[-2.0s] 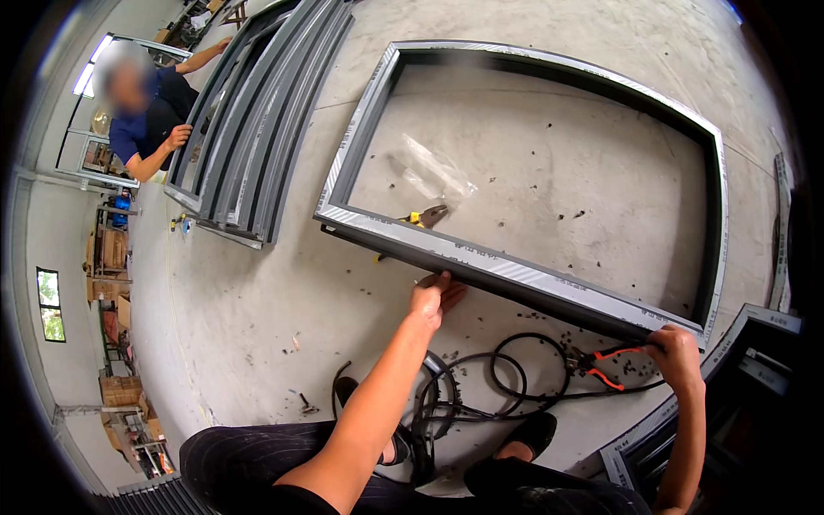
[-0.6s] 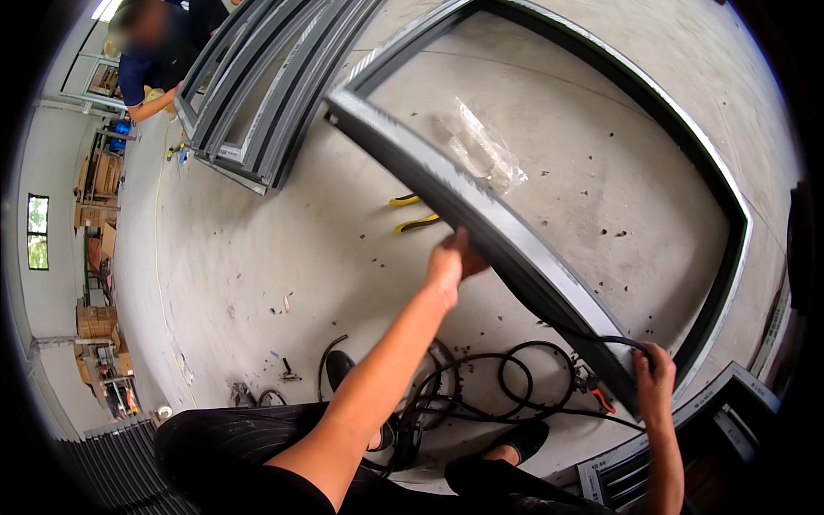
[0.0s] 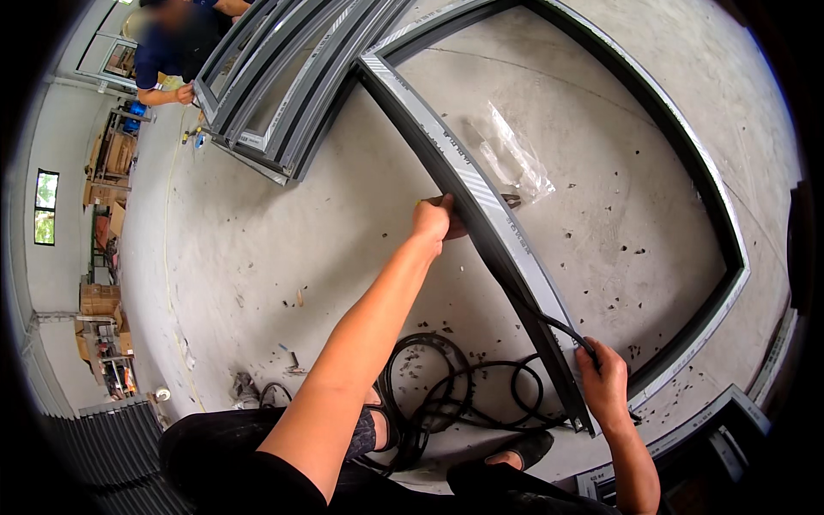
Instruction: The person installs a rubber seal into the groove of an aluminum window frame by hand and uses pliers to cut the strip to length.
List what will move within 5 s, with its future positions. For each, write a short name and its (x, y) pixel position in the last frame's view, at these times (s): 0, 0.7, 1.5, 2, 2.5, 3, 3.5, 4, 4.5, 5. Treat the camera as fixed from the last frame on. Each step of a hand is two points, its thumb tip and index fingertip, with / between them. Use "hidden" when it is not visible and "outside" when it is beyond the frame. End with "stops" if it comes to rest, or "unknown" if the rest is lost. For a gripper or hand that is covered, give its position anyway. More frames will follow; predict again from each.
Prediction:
grey aluminum window frame: (566, 193) (583, 200) (590, 206) (597, 218) (606, 222) (601, 210) (630, 192) (632, 177) (619, 178) (611, 179)
black rubber seal strip: (463, 384) (473, 388) (474, 390) (463, 389) (462, 390) (475, 392) (494, 399) (485, 392) stops
yellow-handled pliers: (506, 201) (506, 201) (506, 201) (506, 201) (506, 201) (506, 201) (506, 201) (480, 221) (517, 306) (514, 288)
left hand: (449, 192)/(460, 204) (488, 239)/(494, 250) (508, 273)/(509, 275) (536, 324)/(535, 326) (515, 297)/(516, 299) (497, 269)/(508, 278) (516, 200)/(515, 214) (470, 258)/(468, 246) (515, 306)/(515, 300) (498, 290)/(508, 276)
right hand: (583, 353)/(588, 341) (589, 356)/(595, 340) (587, 469)/(591, 454) (586, 457)/(590, 449) (612, 417)/(617, 403) (593, 403)/(617, 402) (624, 354)/(634, 375) (606, 294)/(623, 322) (575, 290)/(596, 313) (577, 289)/(596, 313)

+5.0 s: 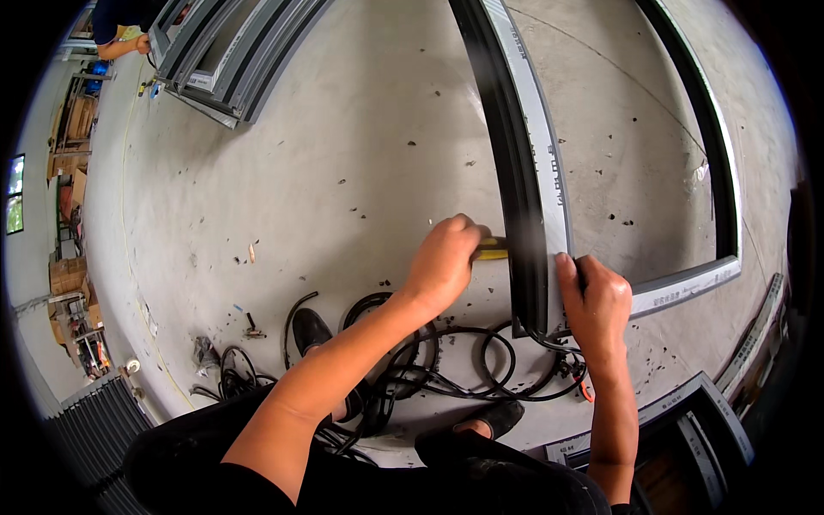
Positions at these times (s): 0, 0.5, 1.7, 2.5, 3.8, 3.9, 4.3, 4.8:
grey aluminum window frame: (615, 142) (614, 148) (628, 153) (628, 153) (628, 153) (628, 153) (628, 153) (622, 155)
yellow-handled pliers: (489, 248) (482, 257) (480, 267) stops
left hand: (471, 250)/(483, 234) (453, 274)/(465, 263) (476, 210)/(479, 214) (481, 194)/(482, 203) (493, 248)/(485, 227) (487, 261)/(477, 233) (478, 268)/(472, 248) (485, 280)/(486, 283)
right hand: (564, 259)/(583, 287) (554, 257)/(574, 282) (552, 339)/(561, 324) (501, 396)/(477, 391) (504, 379)/(503, 367) (504, 379)/(501, 368) (506, 377)/(508, 365) (635, 269)/(646, 261)

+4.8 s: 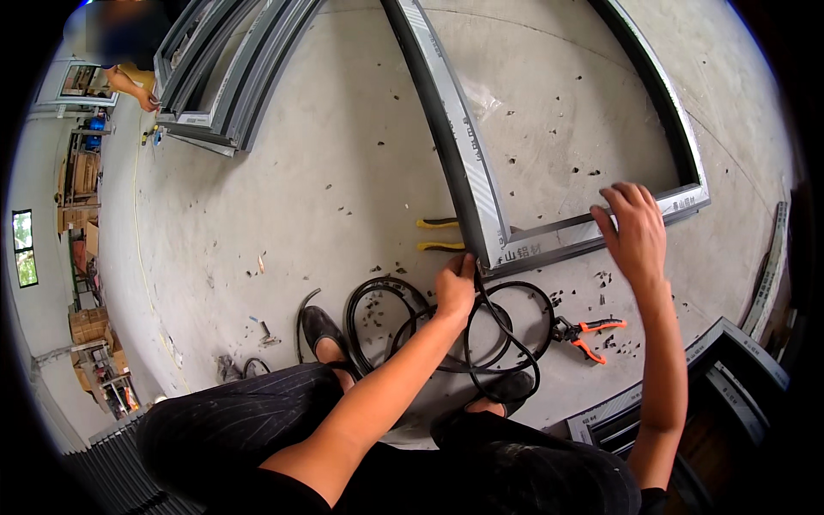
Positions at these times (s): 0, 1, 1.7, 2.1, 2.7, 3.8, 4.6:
grey aluminum window frame: (554, 103) (550, 93) (570, 98) (547, 98) (499, 84) (486, 102) (486, 102)
black rubber seal strip: (451, 332) (448, 325) (449, 333) (436, 337) (437, 332) (415, 324) (401, 326)
orange-handled cutting pliers: (586, 335) (586, 335) (586, 335) (586, 335) (586, 335) (508, 360) (433, 291)
left hand: (469, 254)/(474, 259) (461, 287)/(466, 297) (412, 297)/(414, 295) (366, 287)/(371, 275) (407, 269)/(412, 278) (407, 271)/(406, 283) (398, 271)/(399, 275)
right hand: (600, 206)/(611, 197) (580, 193)/(597, 215) (571, 212)/(583, 231) (563, 214)/(577, 233) (571, 246)/(576, 229) (491, 371)/(500, 358) (423, 301)/(434, 294)

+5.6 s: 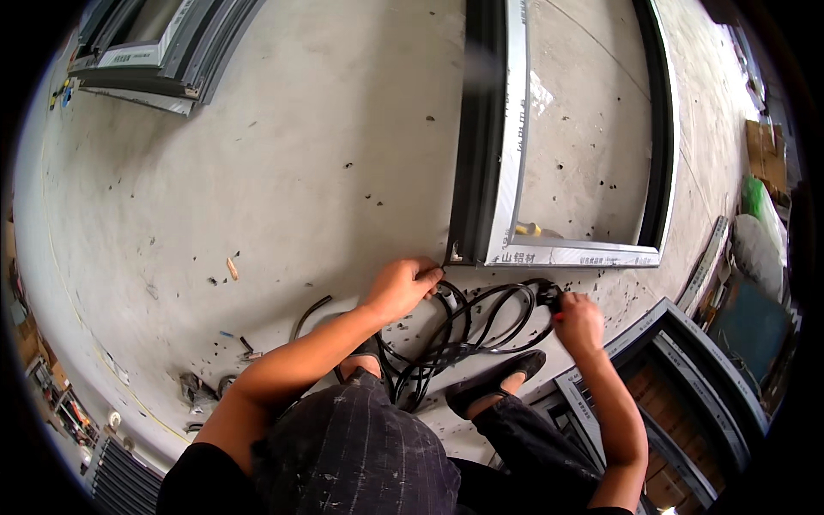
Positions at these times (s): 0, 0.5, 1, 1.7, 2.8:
black rubber seal strip: (457, 328) (456, 328) (457, 324) (452, 329) (479, 315)
orange-handled cutting pliers: (559, 306) (595, 296) stops
left hand: (438, 272)/(433, 281) (444, 255)/(447, 260) (441, 252)/(443, 259) (446, 268)/(446, 270) (461, 261)/(462, 261)
right hand: (553, 316)/(561, 304) (421, 305)/(423, 294) (421, 305)/(414, 308) (496, 283)/(499, 273) (563, 316)/(560, 295)

